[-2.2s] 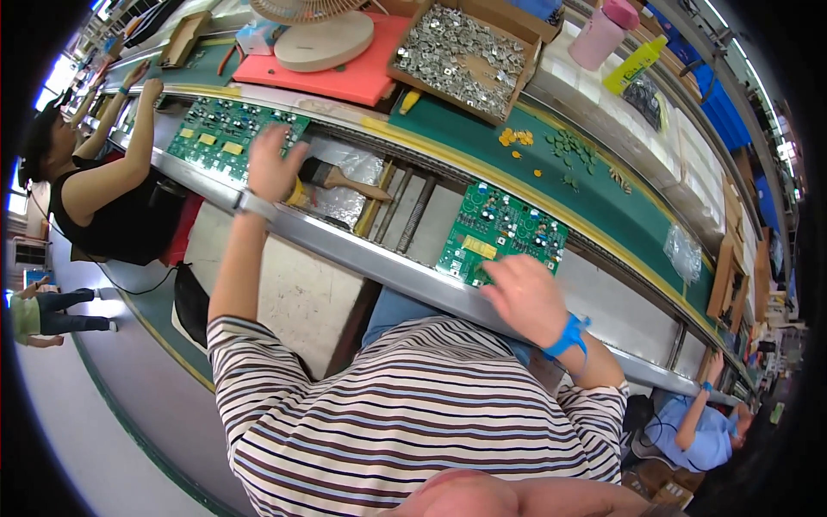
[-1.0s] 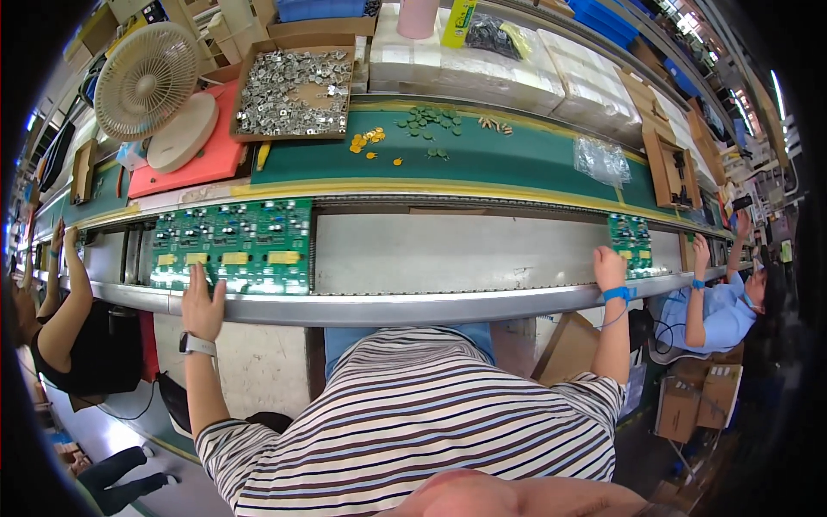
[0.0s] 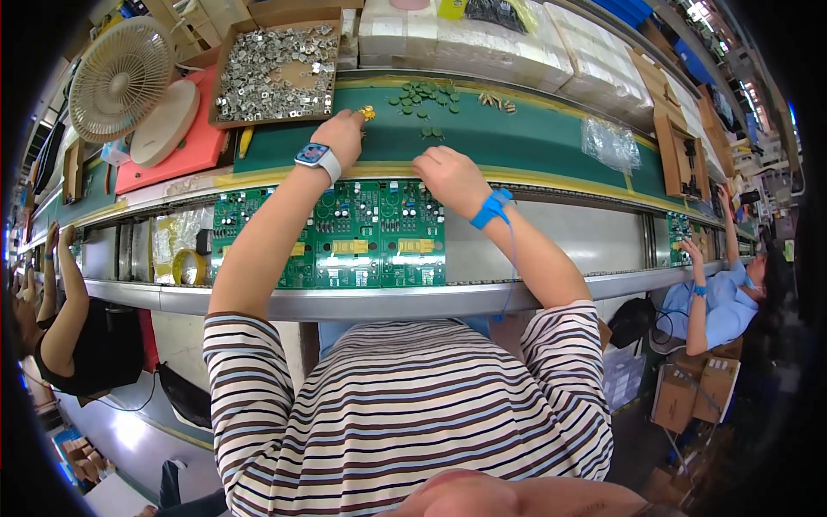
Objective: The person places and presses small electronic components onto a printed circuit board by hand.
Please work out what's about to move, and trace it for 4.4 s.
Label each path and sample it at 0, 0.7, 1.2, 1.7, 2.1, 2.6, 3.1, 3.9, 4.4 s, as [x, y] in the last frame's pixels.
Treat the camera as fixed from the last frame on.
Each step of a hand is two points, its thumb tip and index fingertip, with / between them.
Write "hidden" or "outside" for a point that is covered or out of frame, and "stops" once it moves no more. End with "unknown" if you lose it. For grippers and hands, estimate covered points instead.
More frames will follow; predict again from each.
left hand: [359, 134]/[356, 129] [360, 211]/[365, 205] [358, 221]/[360, 218] [357, 223]/[365, 219] [361, 226]/[369, 221] [359, 228]/[370, 221] [435, 148]/[440, 145] [473, 100]/[477, 95] [419, 139]/[416, 133]
right hand: [417, 177]/[420, 173] [442, 227]/[442, 224] [443, 228]/[441, 224] [441, 227]/[439, 223] [441, 224]/[439, 220] [438, 225]/[436, 223] [515, 115]/[512, 109] [524, 129]/[522, 125] [508, 152]/[507, 146]

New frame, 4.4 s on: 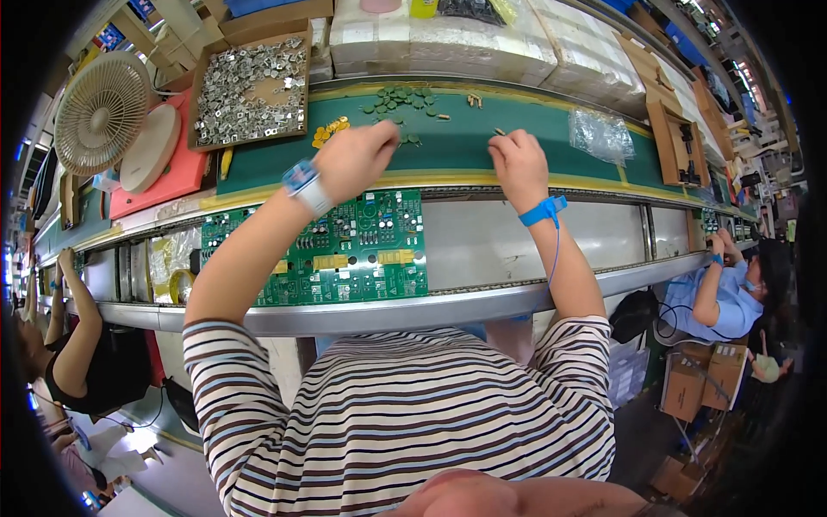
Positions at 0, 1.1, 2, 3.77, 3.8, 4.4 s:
left hand: [393, 147]/[390, 141] [316, 216]/[314, 210] [312, 217]/[311, 211] [318, 212]/[316, 206] [324, 205]/[322, 198] [399, 144]/[399, 134]
right hand: [490, 152]/[489, 145] [396, 209]/[392, 205] [390, 211]/[387, 207] [446, 134]/[444, 131] [446, 134]/[444, 131] [414, 192]/[415, 179]

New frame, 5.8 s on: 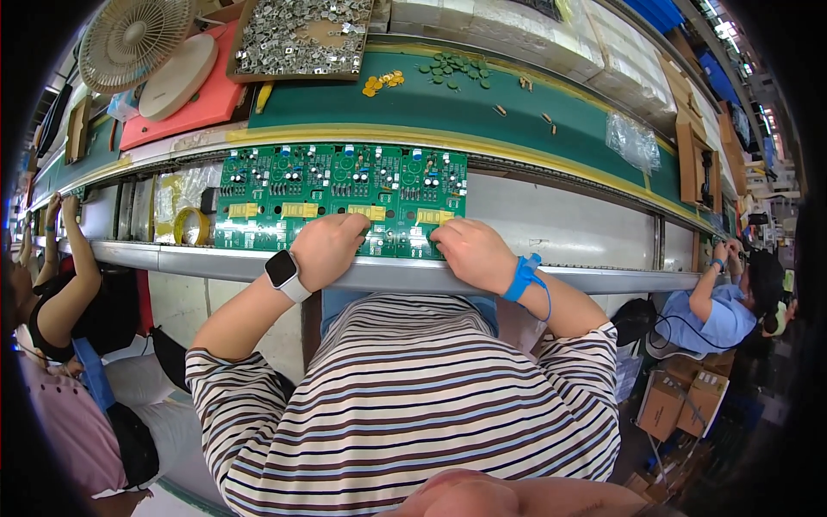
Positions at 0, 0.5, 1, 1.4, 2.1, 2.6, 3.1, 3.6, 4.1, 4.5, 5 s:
square metal terminal: hidden hidden hidden [324, 46] [453, 201] stops
left hand: [360, 240]/[362, 227] [363, 219]/[363, 204] [312, 51]/[317, 43] [313, 45]/[312, 38] [381, 209]/[380, 201] [387, 199]/[385, 189] [320, 52]/[320, 43] [326, 51]/[324, 46] [390, 211]/[405, 203] [409, 256]/[431, 240] [410, 263]/[428, 243]
right hand: [442, 248]/[438, 240] [367, 78]/[360, 73] [329, 52]/[328, 46] [332, 44]/[331, 36] [452, 212]/[458, 205] [453, 210]/[457, 205] [454, 215]/[455, 209] [455, 212]/[457, 205] [468, 229]/[462, 208] [457, 252]/[450, 234] [447, 260]/[445, 251]

